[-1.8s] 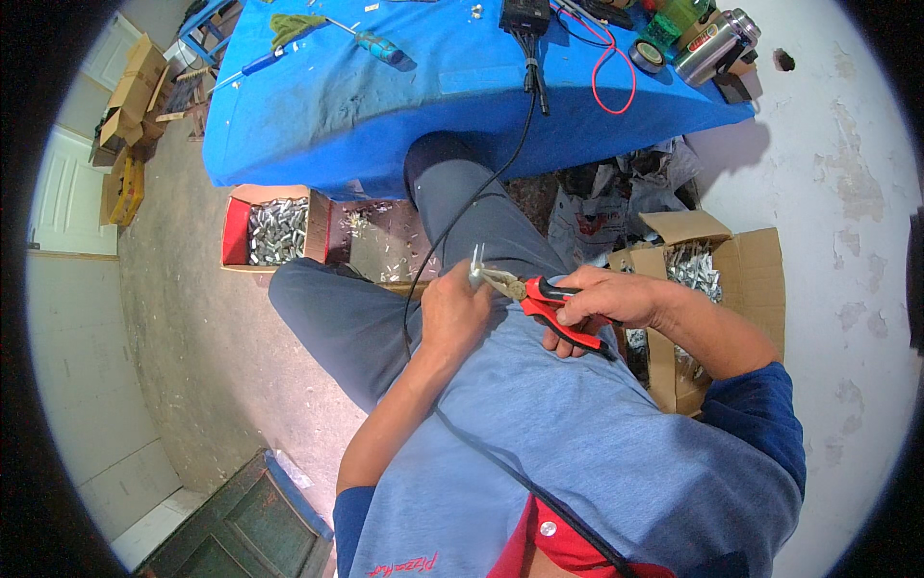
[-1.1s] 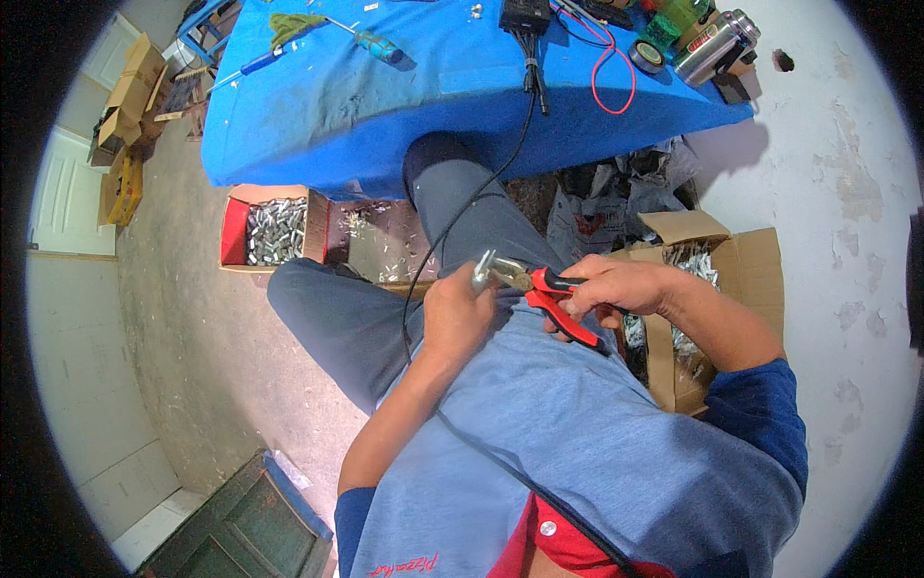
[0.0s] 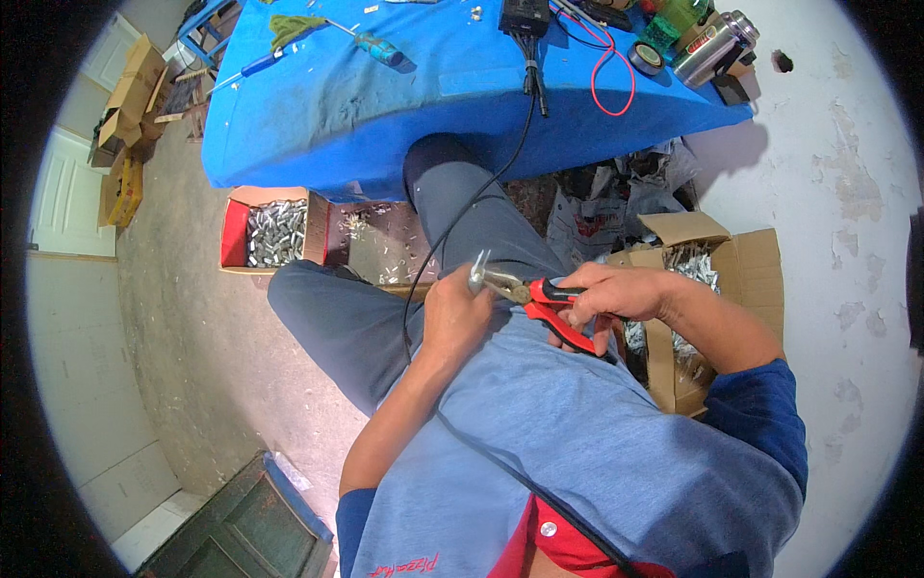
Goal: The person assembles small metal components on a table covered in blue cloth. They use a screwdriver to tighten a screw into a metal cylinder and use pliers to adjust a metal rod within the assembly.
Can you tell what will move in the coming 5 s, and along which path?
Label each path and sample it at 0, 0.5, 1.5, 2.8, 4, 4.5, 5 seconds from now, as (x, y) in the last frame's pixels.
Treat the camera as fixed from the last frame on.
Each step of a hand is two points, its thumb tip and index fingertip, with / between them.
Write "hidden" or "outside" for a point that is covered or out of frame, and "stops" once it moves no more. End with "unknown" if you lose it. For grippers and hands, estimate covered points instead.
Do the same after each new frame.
right hand: (571, 321)/(553, 331) (568, 321)/(552, 330) (569, 326)/(552, 332) (569, 327)/(555, 338) (565, 326)/(557, 334) (565, 320)/(551, 334) (552, 329)/(541, 318)

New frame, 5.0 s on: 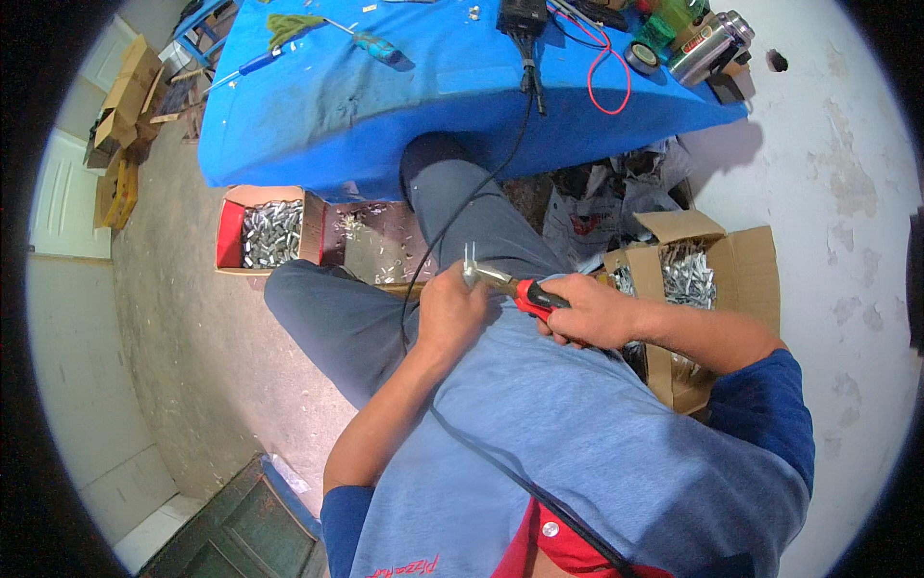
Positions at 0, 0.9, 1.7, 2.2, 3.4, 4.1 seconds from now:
red and black pliers: (528, 295) (463, 221) (441, 224) (442, 215) (506, 274) (519, 285)
left hand: (485, 278)/(478, 275) (496, 275)/(484, 289) (501, 292)/(485, 303) (485, 285)/(479, 303) (481, 277)/(476, 278) (476, 274)/(474, 273)
right hand: (551, 325)/(540, 315) (473, 254)/(461, 234) (464, 260)/(433, 246) (464, 251)/(432, 241) (535, 290)/(510, 295) (549, 299)/(526, 310)

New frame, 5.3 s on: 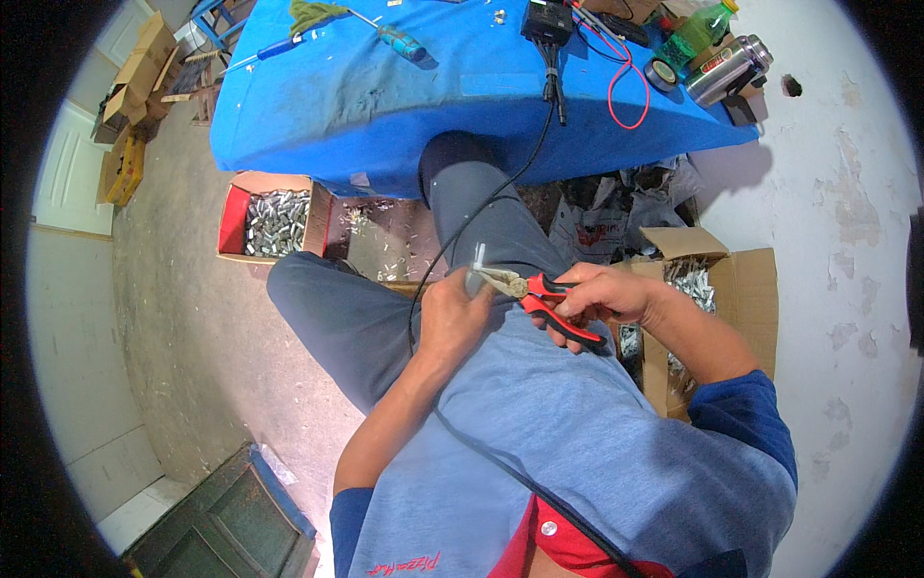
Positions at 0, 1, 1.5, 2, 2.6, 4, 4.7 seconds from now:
red and black pliers: (536, 295) (498, 235) (511, 256) (515, 274) (514, 274) (525, 309) (504, 302)
small metal cylinder with rod: (475, 277) (463, 277) (455, 272) (457, 272) (459, 271) (456, 311) (443, 295)
left hand: (491, 284)/(484, 278) (489, 277)/(489, 292) (478, 274)/(467, 301) (479, 275)/(471, 304) (484, 277)/(477, 296) (493, 329)/(496, 331) (479, 305)/(490, 292)
right hand: (565, 310)/(539, 319) (519, 266)/(495, 259) (543, 286)/(511, 247) (550, 303)/(522, 268) (546, 300)/(525, 271) (563, 332)/(528, 340) (542, 332)/(507, 336)

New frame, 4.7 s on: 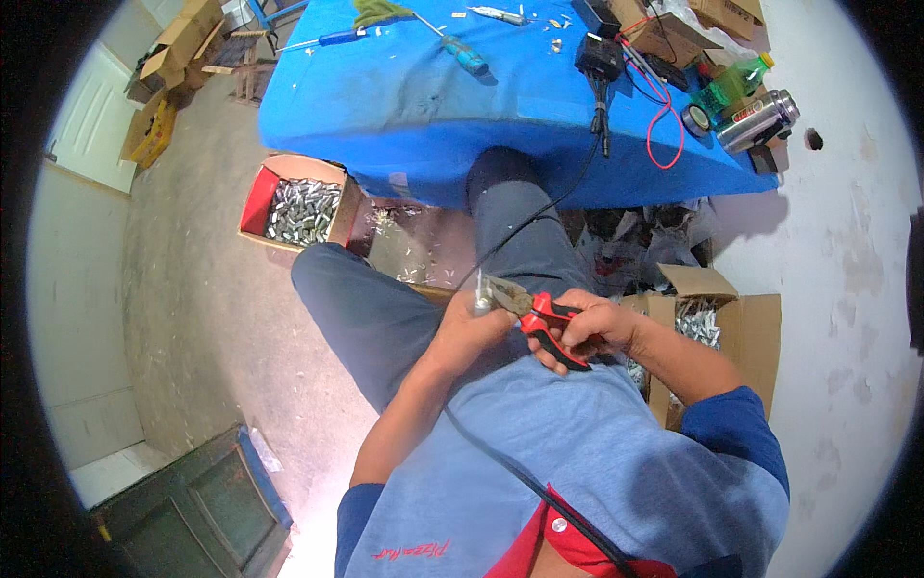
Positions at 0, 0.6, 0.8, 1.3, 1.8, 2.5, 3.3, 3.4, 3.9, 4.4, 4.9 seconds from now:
red and black pliers: (539, 314) (532, 302) (531, 302) (530, 307) (525, 302) (523, 295) (521, 287) (522, 288) (524, 280) (527, 295) (528, 297)
small metal cylinder with rod: (481, 301) (470, 292) (468, 294) (470, 291) (470, 287) (474, 276) stops
left hand: (515, 314)/(525, 303) (497, 300)/(494, 306) (485, 298)/(482, 304) (481, 292)/(481, 297) (479, 290)/(479, 289) (483, 281)/(477, 279) (487, 280)/(480, 277) (487, 282)/(481, 277) (501, 291)/(502, 295) (491, 283)/(483, 279) (488, 284)/(479, 282)
right hand: (571, 345)/(536, 347) (552, 328)/(545, 329) (554, 328)/(545, 316) (560, 334)/(545, 311) (549, 332)/(543, 301) (544, 328)/(542, 281) (549, 317)/(540, 294) (550, 315)/(543, 290) (551, 301)/(535, 271) (545, 326)/(543, 318) (551, 330)/(539, 301)

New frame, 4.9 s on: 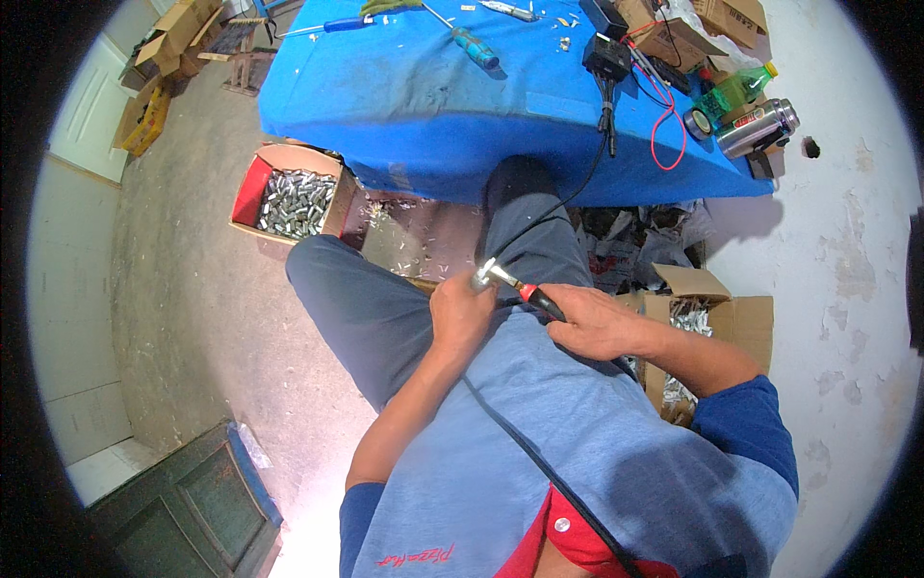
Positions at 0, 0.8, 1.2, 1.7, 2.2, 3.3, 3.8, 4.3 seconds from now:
right hand: (555, 327)/(542, 298) (550, 329)/(526, 322) (550, 324)/(545, 297) (546, 327)/(539, 282) (548, 323)/(544, 279) (549, 328)/(516, 326) (547, 322)/(537, 290) (539, 329)/(527, 298)

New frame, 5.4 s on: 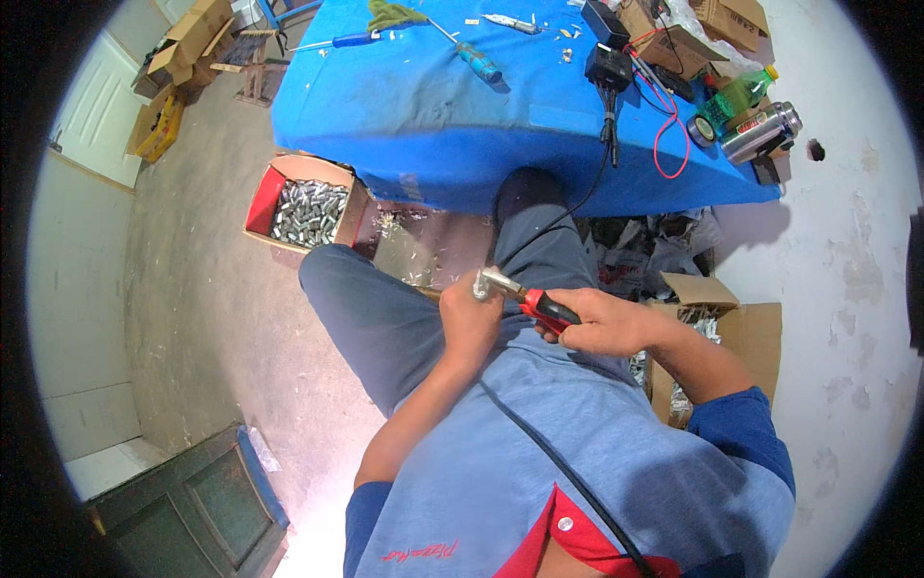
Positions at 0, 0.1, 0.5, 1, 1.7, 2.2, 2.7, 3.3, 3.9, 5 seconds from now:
red and black pliers: (534, 302) (534, 303) (529, 302) (535, 298) (546, 335) (546, 279) (530, 266) (534, 285) (550, 301) (524, 256)
small metal cylinder with rod: (481, 288) (479, 288) (481, 287) (486, 290) (492, 287) (471, 267) (475, 284) (479, 295) (493, 306) (506, 300)
left hand: (496, 271)/(492, 289) (495, 269)/(489, 290) (497, 268)/(485, 286) (514, 285)/(503, 295) (505, 266)/(496, 284) (499, 256)/(496, 277) (510, 285)/(504, 300) (515, 303)/(509, 307) (532, 310)/(530, 320) (532, 303)/(525, 314)
right hand: (563, 338)/(538, 321) (565, 340)/(541, 316) (558, 338)/(539, 303) (560, 327)/(532, 294) (573, 364)/(545, 367) (575, 316)/(543, 276) (569, 287)/(535, 241) (568, 301)/(535, 266) (568, 315)/(548, 287) (514, 275)/(516, 268)

